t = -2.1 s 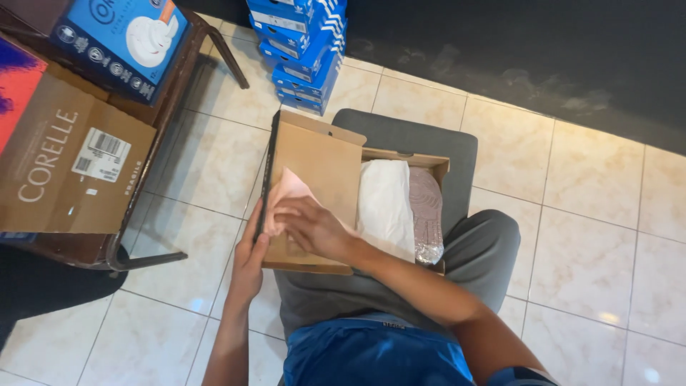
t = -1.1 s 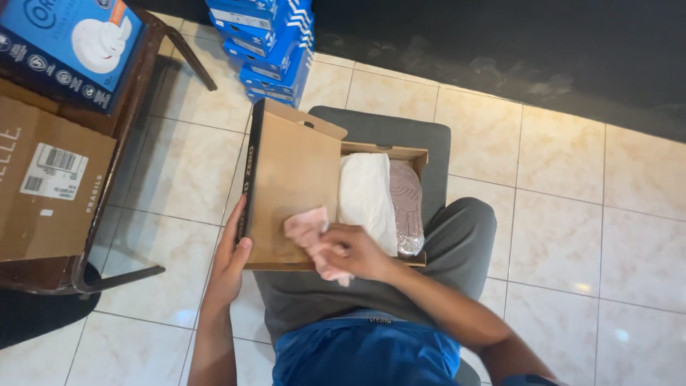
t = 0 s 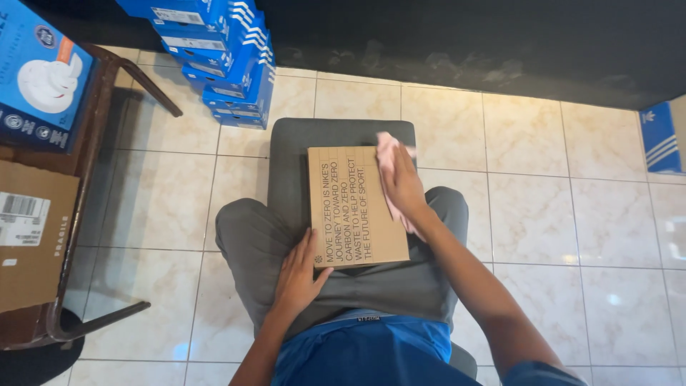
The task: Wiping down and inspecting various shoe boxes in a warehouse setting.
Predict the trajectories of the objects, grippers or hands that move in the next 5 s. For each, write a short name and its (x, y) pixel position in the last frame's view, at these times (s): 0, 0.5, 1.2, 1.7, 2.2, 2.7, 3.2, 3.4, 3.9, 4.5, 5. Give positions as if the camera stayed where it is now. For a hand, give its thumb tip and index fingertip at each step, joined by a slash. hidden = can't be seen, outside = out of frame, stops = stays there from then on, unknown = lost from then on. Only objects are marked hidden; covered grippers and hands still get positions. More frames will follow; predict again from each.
brown Nike cardboard shoe box: (358, 206) (356, 205) (352, 194) (351, 191) (344, 198) (351, 197) (358, 213) (355, 219) (359, 205) (384, 215) (364, 205)
pink cleaning cloth: (392, 174) (393, 166) (404, 211) (368, 138) (409, 232) (404, 172) (353, 155) (353, 157) (284, 183) (292, 221) (377, 195)
left hand: (329, 268)/(315, 231) (333, 267)/(328, 230) (335, 257)/(329, 219) (356, 288)/(335, 260) (315, 207)/(290, 182) (326, 213)/(308, 185) (314, 223)/(303, 195) (310, 227)/(299, 199) (305, 233)/(298, 201) (372, 215)/(388, 198) (337, 198)/(340, 183)
right hand: (381, 166)/(392, 147) (381, 137)/(386, 138) (395, 191)/(395, 185) (336, 128)/(341, 123) (403, 191)/(405, 206) (374, 133)/(379, 145) (285, 168)/(303, 167) (291, 173)/(301, 170) (250, 152)/(252, 145) (311, 246)/(323, 252) (376, 193)/(376, 186)

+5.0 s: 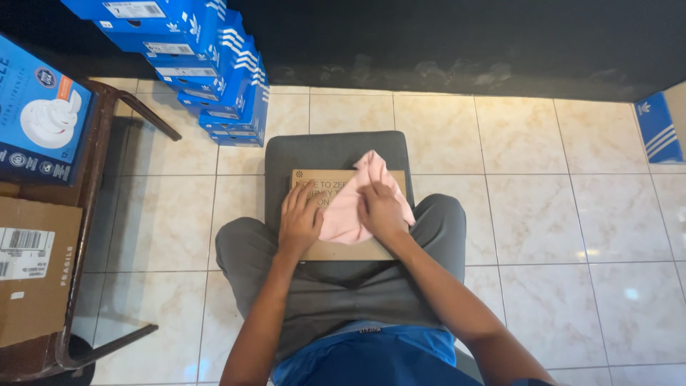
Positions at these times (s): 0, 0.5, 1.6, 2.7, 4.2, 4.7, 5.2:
pink cleaning cloth: (362, 204) (352, 192) (337, 195) (328, 193) (326, 195) (333, 187) (334, 204)
left hand: (322, 211)/(324, 195) (314, 207)/(318, 195) (298, 207)/(307, 198) (287, 213)/(291, 208) (291, 208)/(296, 203) stops
right hand: (361, 202)/(360, 195) (335, 210)/(332, 192) (305, 241)/(301, 212) (297, 219)/(292, 193) (291, 224)/(288, 195) (302, 210)/(299, 179) (307, 238)/(295, 208)

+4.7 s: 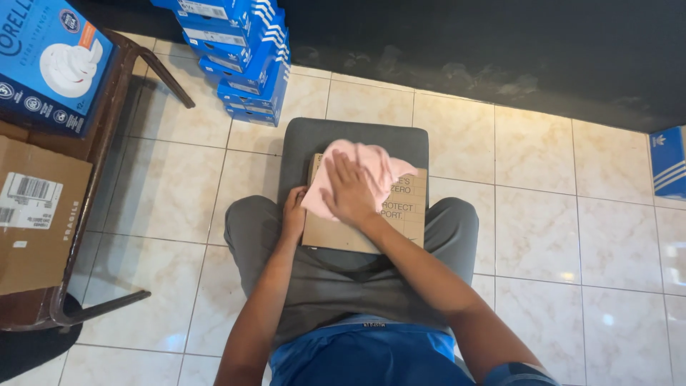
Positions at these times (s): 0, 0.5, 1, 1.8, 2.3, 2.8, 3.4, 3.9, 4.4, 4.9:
brown Nike cardboard shoe box: (364, 207) (366, 209) (364, 208) (366, 210) (366, 204) (362, 200) (362, 209) (356, 186) (343, 178) (346, 182)
pink cleaning cloth: (354, 178) (352, 195) (345, 174) (349, 186) (377, 184) (422, 171) (416, 198) (406, 163) (415, 192) (377, 223)
left hand: (302, 191)/(307, 187) (303, 193)/(308, 189) (306, 200)/(309, 195) (304, 194)/(310, 191) (302, 189)/(307, 184) (309, 186)/(310, 180) (315, 194)/(310, 184) (304, 191)/(297, 184) (305, 194)/(292, 189) (312, 206)/(280, 194)
right hand: (319, 195)/(322, 164) (319, 224)/(312, 192) (308, 188)/(308, 161) (317, 207)/(316, 175) (337, 205)/(340, 175) (393, 167)/(406, 148) (406, 205)/(419, 198) (394, 157)/(405, 163) (405, 182)/(431, 189) (355, 219)/(371, 215)

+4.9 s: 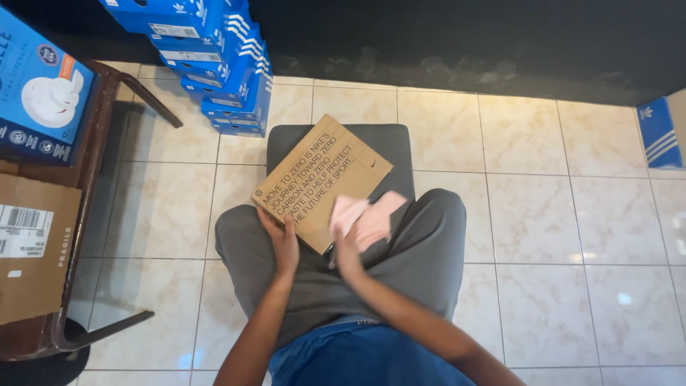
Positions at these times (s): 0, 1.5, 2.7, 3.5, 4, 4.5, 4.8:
brown Nike cardboard shoe box: (322, 183) (301, 182) (316, 190) (325, 192) (330, 198) (324, 219) (326, 221)
pink cleaning cloth: (363, 219) (365, 172) (377, 185) (368, 195) (347, 191) (362, 265) (364, 257)
left hand: (292, 213)/(258, 206) (284, 222)/(250, 218) (327, 255)/(324, 245) (333, 232)/(344, 234) (320, 238)/(330, 245) (285, 227)/(263, 215) (285, 228)/(272, 210)
right hand: (340, 218)/(357, 212) (349, 146)/(365, 147) (359, 157)/(367, 166) (372, 215)/(367, 211) (297, 184)/(300, 152) (364, 224)/(373, 216) (370, 204)/(370, 214)

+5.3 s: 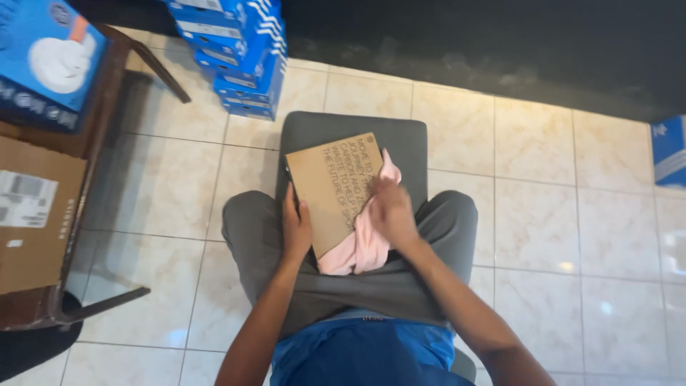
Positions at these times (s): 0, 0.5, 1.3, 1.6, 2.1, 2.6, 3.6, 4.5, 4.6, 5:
pink cleaning cloth: (362, 234) (360, 197) (365, 218) (354, 190) (369, 249) (357, 192) (363, 249) (359, 225) (359, 192) (366, 180)
right hand: (376, 197)/(377, 175) (372, 144)/(376, 129) (367, 178)/(385, 161) (365, 153)/(376, 133) (383, 217)/(396, 197) (369, 160)/(384, 149) (381, 220)/(395, 211) (385, 186)/(386, 185) (390, 164)/(390, 166) (392, 179)/(381, 185)

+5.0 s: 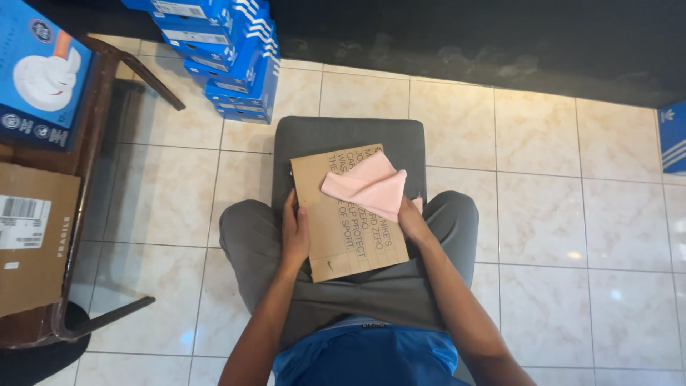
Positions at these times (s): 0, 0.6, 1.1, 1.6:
pink cleaning cloth: (370, 187) (349, 158) (332, 155) (326, 171)
right hand: (396, 186)/(385, 191) (362, 126)/(355, 130) (336, 108)/(333, 107) (307, 149)/(329, 156)

